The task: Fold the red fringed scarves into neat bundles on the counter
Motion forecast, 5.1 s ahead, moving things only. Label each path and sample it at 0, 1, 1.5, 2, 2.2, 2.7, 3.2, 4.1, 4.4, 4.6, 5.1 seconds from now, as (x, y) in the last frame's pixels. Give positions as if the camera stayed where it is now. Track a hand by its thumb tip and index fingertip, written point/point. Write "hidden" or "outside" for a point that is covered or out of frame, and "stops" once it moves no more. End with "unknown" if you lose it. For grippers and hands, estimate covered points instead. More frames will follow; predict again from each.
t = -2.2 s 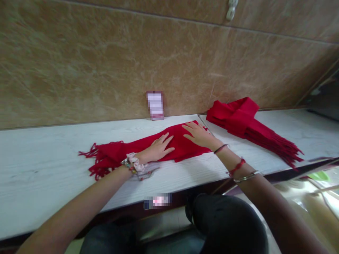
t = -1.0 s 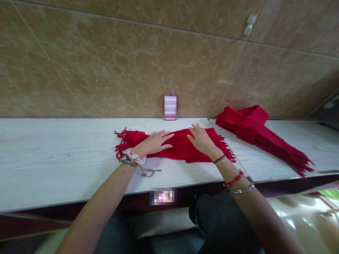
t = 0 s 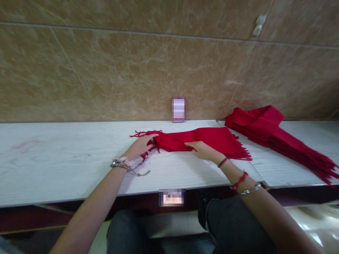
left hand: (155, 144)/(158, 135) (157, 150)/(168, 143) (142, 141)/(146, 132) (122, 136)/(125, 128) (143, 140)/(151, 134) (150, 143)/(155, 139) (145, 141)/(147, 142) (131, 153)/(134, 154) (143, 142)/(149, 141) (156, 149)/(159, 142) (142, 135)/(144, 132)
right hand: (193, 150)/(182, 144) (191, 152)/(184, 148) (190, 151)/(185, 152) (188, 156)/(183, 152) (186, 154)/(182, 151) (192, 155)/(183, 152) (194, 152)/(183, 152) (193, 156)/(188, 160) (186, 154)/(181, 150) (183, 158)/(178, 150) (163, 153)/(161, 145)

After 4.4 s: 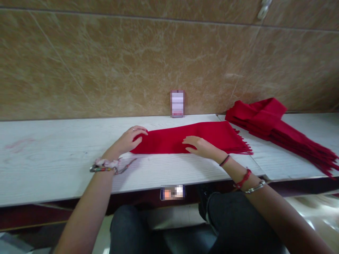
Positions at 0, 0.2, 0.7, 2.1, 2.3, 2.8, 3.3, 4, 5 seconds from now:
left hand: (142, 138)/(148, 137) (155, 145)/(158, 138) (140, 131)/(142, 128) (146, 139)/(148, 142) (146, 142)/(147, 144) (143, 127)/(144, 129) (144, 131)/(145, 130) (138, 124)/(138, 125) (141, 132)/(139, 123)
right hand: (186, 149)/(181, 146) (183, 154)/(178, 146) (162, 149)/(160, 140) (166, 152)/(164, 149) stops

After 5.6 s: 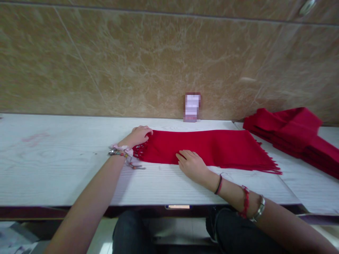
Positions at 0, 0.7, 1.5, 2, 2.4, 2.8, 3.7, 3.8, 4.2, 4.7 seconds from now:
left hand: (145, 136)/(150, 136) (129, 137)/(131, 139) (133, 134)/(136, 133) (129, 142)/(132, 143) (147, 150)/(150, 150) (129, 140)/(133, 142) (148, 142)/(150, 136) (138, 140)/(137, 134) (137, 154)/(142, 153) (141, 158)/(146, 154)
right hand: (179, 162)/(176, 156) (179, 162)/(176, 157) (159, 149)/(160, 141) (159, 149)/(160, 141) unknown

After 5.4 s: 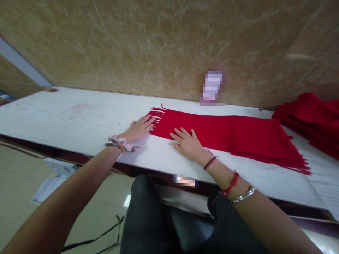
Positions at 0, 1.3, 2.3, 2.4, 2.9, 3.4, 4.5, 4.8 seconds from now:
red fringed scarf: (218, 133) (218, 133) (214, 132) (214, 131) (210, 130) (211, 130) (248, 128) (246, 135)
left hand: (151, 126)/(155, 120) (153, 116)/(151, 113) (153, 109)/(152, 102) (164, 113)/(166, 106) (182, 113)/(185, 113) (194, 116)/(193, 115) (257, 90)/(262, 86) (255, 116)/(257, 113)
right hand: (172, 143)/(170, 135) (172, 143)/(171, 135) (172, 143)/(170, 135) (173, 142)/(172, 131) (195, 144)/(188, 140) (195, 145)/(190, 144) (290, 136)/(281, 120) (285, 148)/(275, 133)

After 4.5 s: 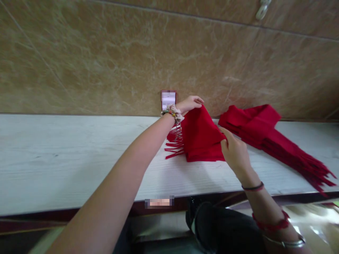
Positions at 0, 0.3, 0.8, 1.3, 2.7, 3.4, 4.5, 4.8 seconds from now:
red fringed scarf: (200, 138) (203, 143) (204, 143) (202, 141) (186, 148) (149, 153) stops
left hand: (201, 107)/(204, 104) (207, 126)/(208, 123) (200, 126)/(198, 123) (190, 120)/(191, 109) (184, 143)/(186, 135) (144, 149)/(150, 139) (140, 143)/(141, 134) (140, 146)/(143, 135)
right hand: (225, 140)/(218, 129) (227, 150)/(219, 138) (231, 149)/(223, 143) (219, 148)/(210, 143) unknown

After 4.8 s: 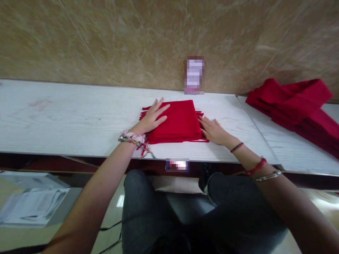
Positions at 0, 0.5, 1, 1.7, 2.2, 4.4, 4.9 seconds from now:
red fringed scarf: (174, 122) (174, 122) (174, 120) (175, 120) (161, 121) (164, 121) (157, 125)
left hand: (166, 116)/(168, 107) (170, 120)/(173, 113) (182, 143)/(188, 121) (158, 120)/(171, 112) (118, 122)/(129, 113) (104, 95)/(109, 93) unknown
right hand: (200, 128)/(196, 118) (202, 136)/(196, 124) (198, 134)/(193, 121) (195, 136)/(193, 123) (212, 134)/(209, 123) (212, 123)/(211, 114) (222, 124)/(219, 115)

